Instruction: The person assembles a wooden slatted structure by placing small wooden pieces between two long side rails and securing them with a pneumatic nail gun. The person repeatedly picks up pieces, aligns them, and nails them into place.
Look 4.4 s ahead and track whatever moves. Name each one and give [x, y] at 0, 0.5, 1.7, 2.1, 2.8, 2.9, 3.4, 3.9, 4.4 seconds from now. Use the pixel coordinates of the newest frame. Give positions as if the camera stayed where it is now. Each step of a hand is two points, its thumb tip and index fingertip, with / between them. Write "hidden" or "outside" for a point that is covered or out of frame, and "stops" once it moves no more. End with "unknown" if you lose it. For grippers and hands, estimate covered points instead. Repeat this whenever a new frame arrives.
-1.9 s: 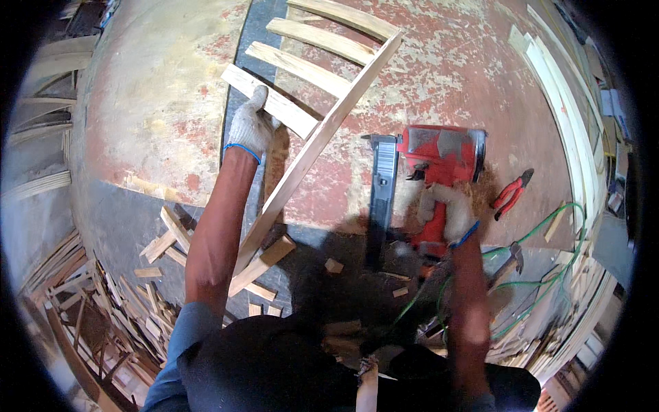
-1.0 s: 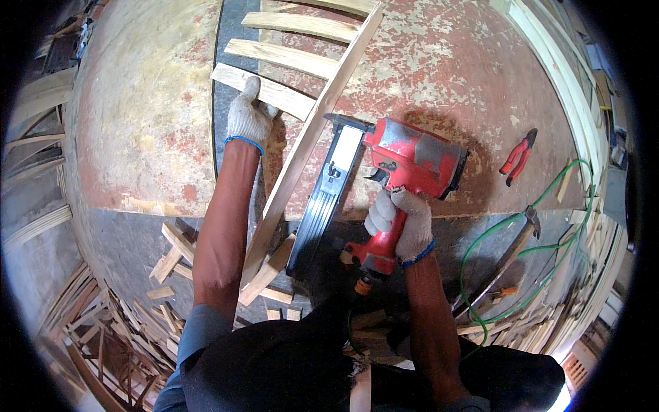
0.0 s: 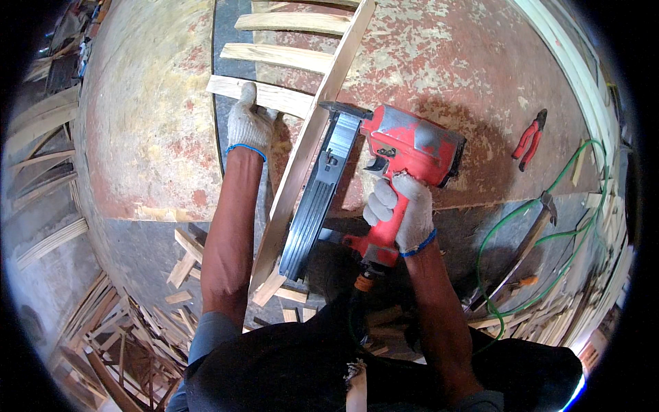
red pneumatic nail gun: [397, 160] [403, 164] [393, 168] [391, 168] [418, 169] [414, 169] [411, 176] stops
slatted wooden frame: [314, 117] [314, 118] [307, 122] [307, 122] [311, 121] [308, 123] [303, 116] [198, 141] [191, 154]
wooden-handled claw hammer: [526, 243] [526, 243] [526, 243] [526, 243] [526, 243] [526, 243] [526, 243] [534, 229] [561, 203]
pale wooden slat: [261, 95] [260, 94] [259, 95] [258, 94] [259, 96] [256, 97] [245, 103] [243, 114] [240, 131]
left hand: [248, 83]/[252, 79] [248, 84]/[253, 80] [246, 84]/[254, 81] [245, 85]/[254, 82] [265, 89]/[281, 89] [280, 98]/[290, 98] [298, 144]/[286, 139] [185, 138]/[196, 137] [163, 150]/[188, 125]
right hand: [397, 176]/[384, 179] [403, 177]/[391, 184] [393, 183]/[391, 199] [389, 183]/[390, 201] [424, 182]/[414, 196] [417, 181]/[407, 191] [466, 209]/[470, 210] [514, 235]/[528, 231] [542, 230]/[556, 218]

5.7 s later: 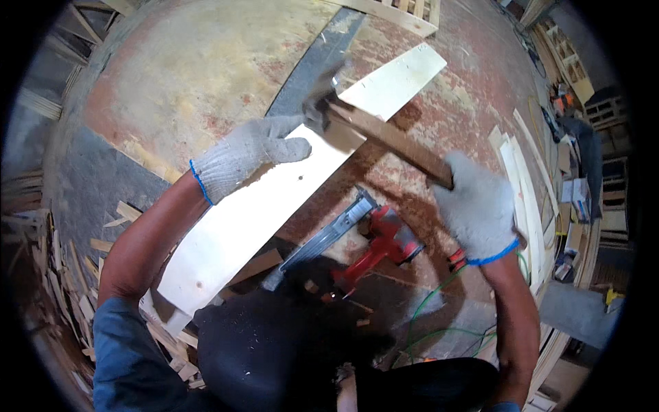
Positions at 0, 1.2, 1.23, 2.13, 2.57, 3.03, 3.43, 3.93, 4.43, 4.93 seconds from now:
red pneumatic nail gun: [379, 242] [379, 242] [379, 242] [379, 242] [387, 232] [384, 232] [384, 233] [386, 232] stops
slatted wooden frame: [299, 170] [351, 125] [344, 122] [338, 174] stops
wooden-handled claw hammer: [386, 136] [442, 283] stops
pale wooden slat: hidden [335, 87] [327, 83] [339, 108] stops
tan wooden slat: [147, 223] [147, 223] [147, 223] [147, 223] [152, 249] [147, 254] [115, 236] [211, 180] [337, 172] [348, 164]
left hand: [319, 147]/[310, 129] [342, 147]/[330, 138] [341, 145]/[331, 137] [149, 298]/[144, 296] [159, 240]/[151, 244] [151, 248]/[152, 247] [121, 223]/[135, 209] [204, 160]/[230, 168] [327, 159]/[317, 170] [322, 172]/[326, 176]
right hand: [435, 187]/[447, 169] [427, 312]/[434, 308] [428, 311]/[436, 306] [389, 235]/[372, 234] [403, 233]/[389, 230] [391, 232]/[376, 230] [390, 235]/[377, 234] [384, 239]/[379, 237] [378, 241]/[373, 244] [379, 243]/[373, 244]

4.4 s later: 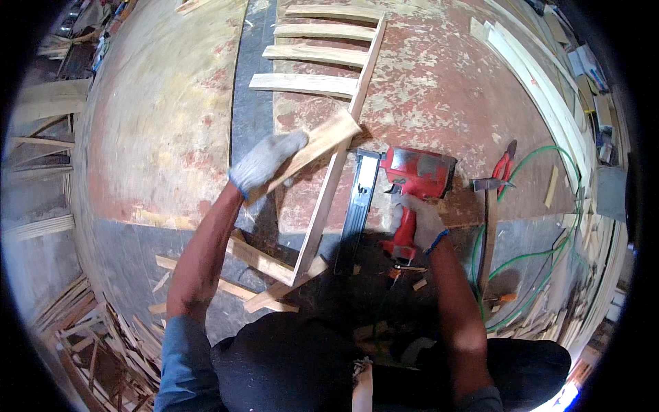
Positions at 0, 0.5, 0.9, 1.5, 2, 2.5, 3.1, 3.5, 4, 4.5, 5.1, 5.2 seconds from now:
red pneumatic nail gun: [406, 185] [405, 183] [411, 181] [420, 170] [414, 166] [411, 167] [411, 171] [413, 171] [411, 174] [423, 181] [422, 187] [425, 190]
tan wooden slat: [306, 153] [309, 142] [292, 126] [285, 115] stops
left hand: [301, 141]/[301, 155] [305, 155]/[314, 156] [295, 121]/[305, 119] [288, 111]/[296, 112] [291, 114]/[299, 114] [290, 114]/[299, 115] [292, 114]/[300, 115] [291, 114]/[300, 116] [291, 114]/[300, 117] [303, 115]/[320, 119] [304, 132]/[316, 135] [244, 181]/[252, 182]
right hand: [402, 198]/[398, 202] [403, 200]/[397, 203] [407, 202]/[406, 216] [426, 188]/[418, 200] [421, 184]/[418, 205] [416, 186]/[411, 198] [416, 188]/[414, 209] [417, 188]/[414, 210] [415, 190]/[411, 215] [435, 190]/[426, 200] [428, 194]/[418, 192] [438, 196]/[421, 197]

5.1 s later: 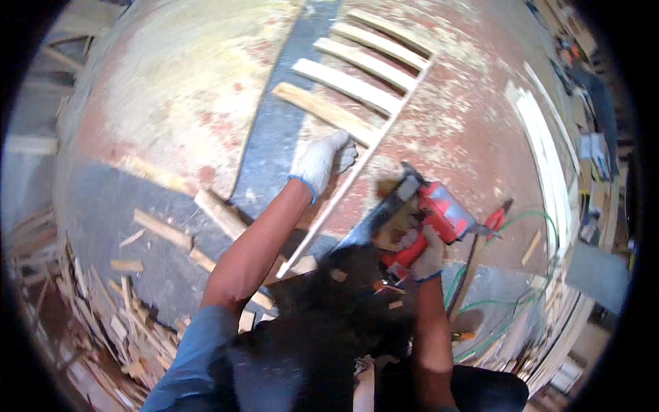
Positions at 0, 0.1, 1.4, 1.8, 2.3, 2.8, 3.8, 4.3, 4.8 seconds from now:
red pneumatic nail gun: [430, 219] [436, 222] [435, 218] [427, 217] [427, 220] [426, 223] [406, 234] [403, 233] [402, 238]
slatted wooden frame: [373, 146] [368, 160] stops
tan wooden slat: hidden hidden [205, 338] [157, 291] [319, 151] [311, 148] [303, 142] stops
left hand: [343, 132]/[351, 139] [268, 159]/[274, 161] [208, 323]/[202, 322] [151, 273]/[145, 265] [328, 171]/[340, 147] [313, 147]/[322, 145] [308, 142]/[315, 142] stops
right hand: [429, 226]/[420, 222] [437, 231]/[422, 228] [439, 219]/[425, 214] [431, 229]/[417, 223] [425, 226]/[419, 228] [424, 234]/[417, 240] [407, 251]/[398, 267] [405, 251]/[393, 258] [403, 255]/[394, 274]

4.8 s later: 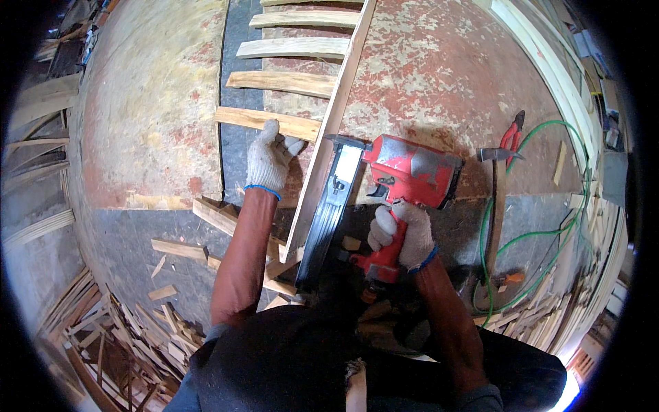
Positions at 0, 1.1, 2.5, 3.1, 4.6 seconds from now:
red pneumatic nail gun: [395, 185] [414, 179] [439, 146] [443, 151] [427, 160]
slatted wooden frame: [331, 119] [339, 96] [346, 83] stops
pale wooden slat: [292, 47] [292, 47] [288, 13] stops
tan wooden slat: [281, 82] [280, 84] [294, 36] stops
tan wooden slat: [268, 123] [267, 125] [286, 71] stops
tan wooden slat: hidden hidden hidden [245, 340] [279, 109]
left hand: [272, 122]/[282, 119] [279, 130]/[296, 127] [226, 335]/[229, 337] [239, 332]/[236, 330] [296, 122]/[305, 94]
right hand: [401, 205]/[399, 229] [416, 195]/[408, 206] [445, 153]/[436, 159] [450, 154]/[446, 166] [437, 177]/[432, 189]

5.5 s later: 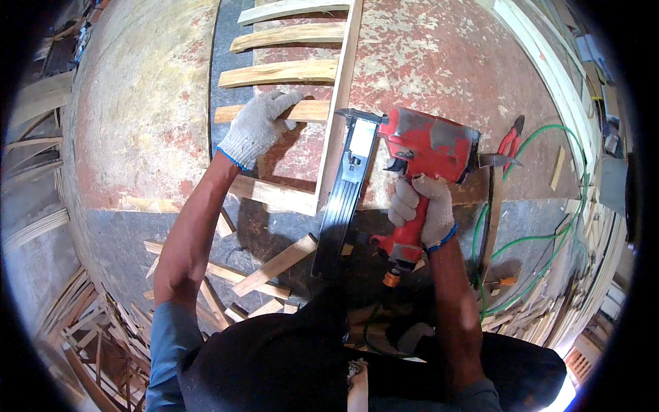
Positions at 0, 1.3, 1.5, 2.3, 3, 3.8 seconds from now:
right hand: [420, 178]/[415, 187] [418, 177]/[418, 204] [419, 178]/[415, 195] [431, 165]/[421, 181] [428, 162]/[421, 180] [437, 160]/[417, 163]

